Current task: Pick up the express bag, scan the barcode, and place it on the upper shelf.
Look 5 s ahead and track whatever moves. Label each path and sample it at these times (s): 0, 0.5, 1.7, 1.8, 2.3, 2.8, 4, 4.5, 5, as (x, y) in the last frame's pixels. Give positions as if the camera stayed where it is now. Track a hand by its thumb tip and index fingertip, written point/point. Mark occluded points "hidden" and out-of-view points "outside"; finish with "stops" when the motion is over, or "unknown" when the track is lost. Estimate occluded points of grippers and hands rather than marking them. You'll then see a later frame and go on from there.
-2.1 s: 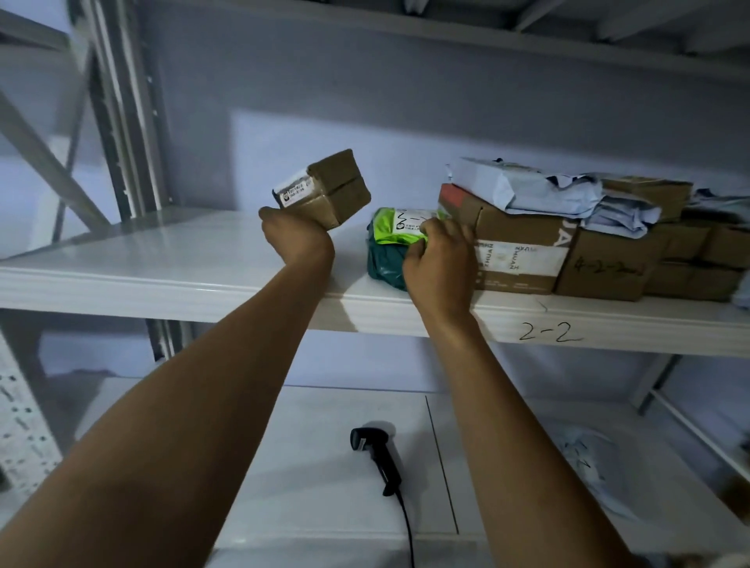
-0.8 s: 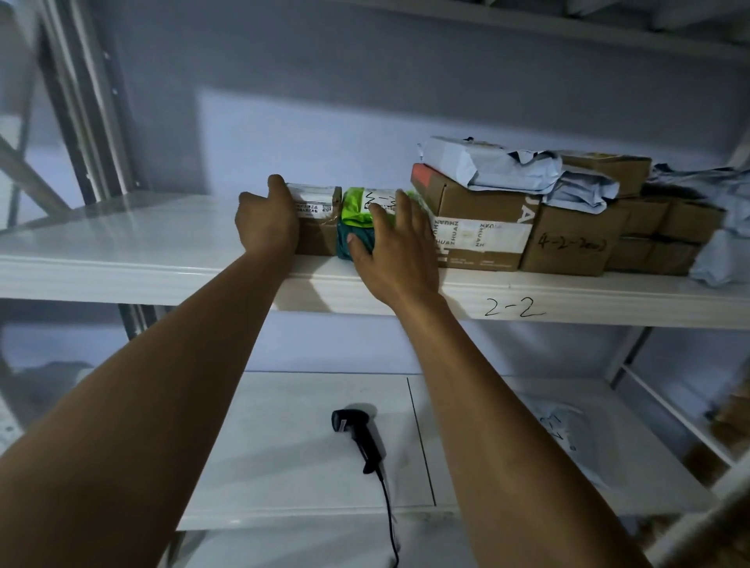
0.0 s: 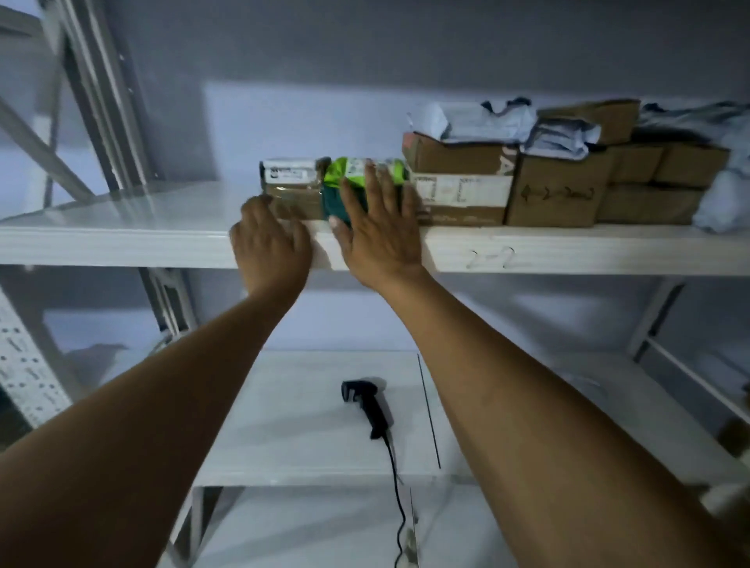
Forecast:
black corded barcode scanner: (369, 403) (369, 403) (369, 403) (369, 403) (369, 403) (370, 398) (525, 394) (511, 398) (471, 378)
gray express bag marked 2-3: (582, 384) (582, 384) (582, 384) (582, 384) (582, 384) (582, 384) (571, 393) (559, 393) (526, 389)
left hand: (289, 219)/(270, 203) (321, 254)/(322, 262) (487, 394)/(490, 395) (464, 403)/(466, 400) (384, 411)/(367, 412) (394, 411)/(381, 416) (541, 407)/(535, 408) (527, 406)/(521, 410) (479, 389)/(476, 389)
right hand: (333, 219)/(346, 175) (385, 283)/(395, 246) (530, 358)/(526, 355) (504, 369)/(500, 367) (420, 409)/(415, 411) (390, 428)/(383, 427) (600, 416)/(612, 418) (558, 418)/(568, 425) (547, 432)/(545, 438)

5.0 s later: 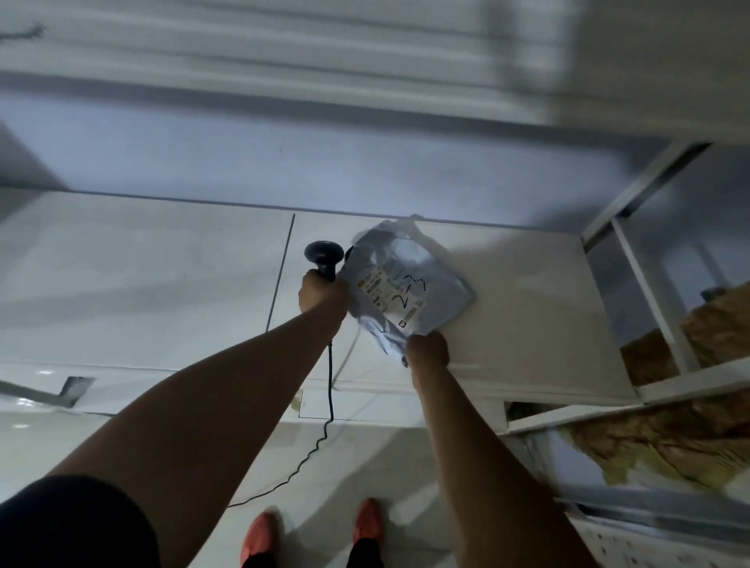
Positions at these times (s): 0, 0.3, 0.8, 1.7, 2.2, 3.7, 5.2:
black corded barcode scanner: (326, 267) (280, 292) (263, 350) (116, 324) outside outside outside
gray express bag marked 2-3: (404, 287) (363, 314) (339, 331) (309, 276) (279, 253) (259, 282) (193, 266)
left hand: (334, 284)/(332, 282) (294, 311)/(296, 307) (291, 362)/(287, 363) (202, 327)/(185, 317) (37, 307)/(42, 307) outside outside
right hand: (417, 339)/(417, 342) (328, 377)/(331, 380) (327, 372)/(329, 391) (282, 338)/(276, 323) (227, 332)/(246, 310) (185, 361)/(190, 342) (125, 344)/(120, 321)

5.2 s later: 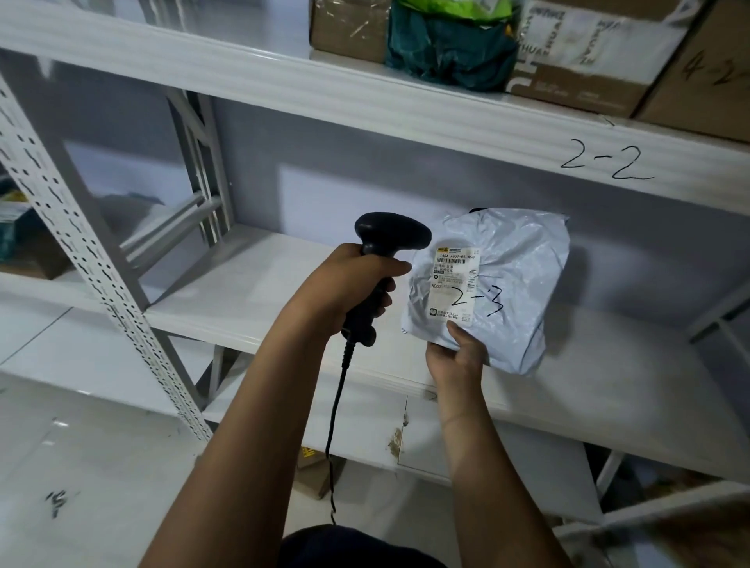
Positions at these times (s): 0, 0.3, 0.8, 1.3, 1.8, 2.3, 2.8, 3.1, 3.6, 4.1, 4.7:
black corded barcode scanner: (377, 258) (394, 262) (471, 275) (480, 293) (478, 334) (464, 348) (483, 341) (469, 335) stops
gray express bag marked 2-3: (486, 287) (496, 288) (559, 306) (566, 329) (568, 325) (564, 326) (575, 332) (576, 329) (603, 341) (574, 378) (576, 364)
left hand: (402, 267)/(395, 275) (418, 272)/(411, 279) (490, 290)/(489, 289) (507, 290)/(490, 300) (496, 346)/(488, 341) (485, 365)/(479, 360) (497, 351)/(498, 346) (515, 319)/(513, 310) (628, 340)/(604, 299) (642, 354)/(629, 352) (604, 309)/(597, 319)
right hand: (434, 329)/(432, 313) (454, 330)/(457, 316) (518, 341)/(525, 328) (554, 350)/(555, 344) (558, 356)/(559, 346) (557, 353)/(559, 348) (561, 359)/(565, 353) (565, 366)/(562, 350) (576, 370)/(570, 344) (584, 400)/(569, 383) (587, 368)/(569, 358)

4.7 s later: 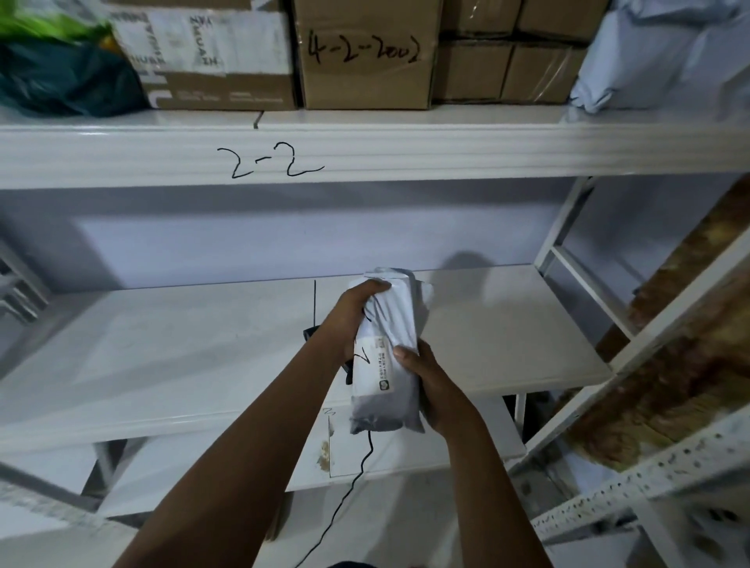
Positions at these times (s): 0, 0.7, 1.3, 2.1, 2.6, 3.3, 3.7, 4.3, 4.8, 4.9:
gray express bag marked 2-3: (386, 349) (346, 345) (267, 325) (68, 306) outside outside outside outside outside outside
left hand: (390, 289)/(396, 298) (332, 277)/(332, 277) (237, 286)/(233, 280) outside outside outside outside outside outside outside
right hand: (388, 352)/(392, 340) (360, 352)/(370, 343) (287, 298)/(306, 298) (177, 288)/(180, 240) outside outside outside outside outside outside

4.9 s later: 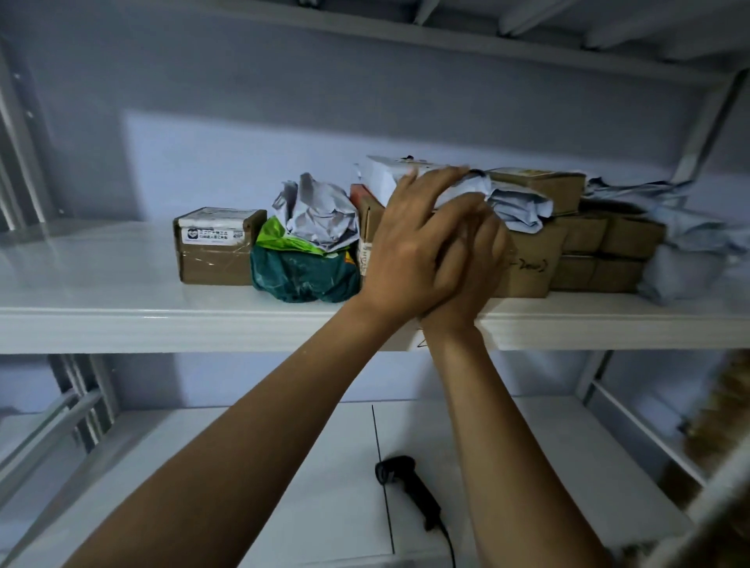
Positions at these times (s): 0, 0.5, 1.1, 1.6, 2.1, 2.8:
left hand: (446, 228)/(462, 201) (454, 248)/(435, 179) (465, 260)/(433, 186) (467, 262)/(433, 185) (463, 267)/(433, 186) (455, 274)/(432, 191)
right hand: (454, 216)/(465, 203) (621, 272)/(646, 252) (498, 237)/(565, 200) (488, 244)/(538, 212) (488, 244)/(535, 212) (488, 254)/(538, 218)

